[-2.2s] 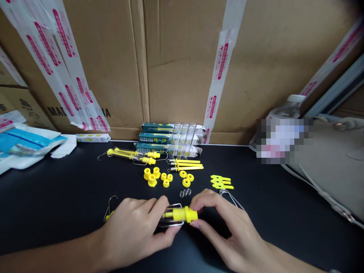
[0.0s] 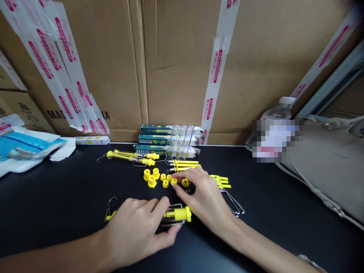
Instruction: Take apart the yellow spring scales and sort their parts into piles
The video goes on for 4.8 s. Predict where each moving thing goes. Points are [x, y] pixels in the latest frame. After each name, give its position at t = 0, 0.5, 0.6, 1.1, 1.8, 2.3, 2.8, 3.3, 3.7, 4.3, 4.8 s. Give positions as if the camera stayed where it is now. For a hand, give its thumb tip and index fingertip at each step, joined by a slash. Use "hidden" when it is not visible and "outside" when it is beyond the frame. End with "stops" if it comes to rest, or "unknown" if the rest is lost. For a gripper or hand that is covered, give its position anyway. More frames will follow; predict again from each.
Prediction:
left hand: [171, 219]/[162, 215] [169, 220]/[163, 217] [169, 220]/[163, 216] [169, 219]/[164, 216] [169, 220]/[165, 217] [168, 220]/[165, 215] [168, 222]/[165, 215] [170, 219]/[165, 217] [170, 219]/[165, 217] [170, 213]/[163, 212] [176, 213]/[163, 206]
right hand: [177, 184]/[172, 178] [176, 187]/[171, 178] [182, 185]/[175, 180] [191, 195]/[181, 185] [191, 191]/[189, 192] [199, 191]/[193, 189] [195, 194]/[190, 184] [182, 194]/[178, 194] [187, 192]/[181, 189] [185, 193]/[178, 190] [182, 208]/[178, 206]

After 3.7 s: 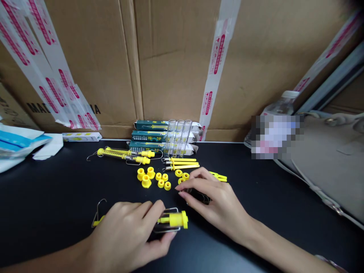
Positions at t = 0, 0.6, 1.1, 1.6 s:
left hand: [164, 224]/[158, 221] [164, 216]/[157, 215] [171, 219]/[157, 210] [170, 223]/[169, 203]
right hand: [184, 194]/[177, 191] [181, 194]/[173, 191] [177, 213]/[173, 211] [169, 236]/[170, 206]

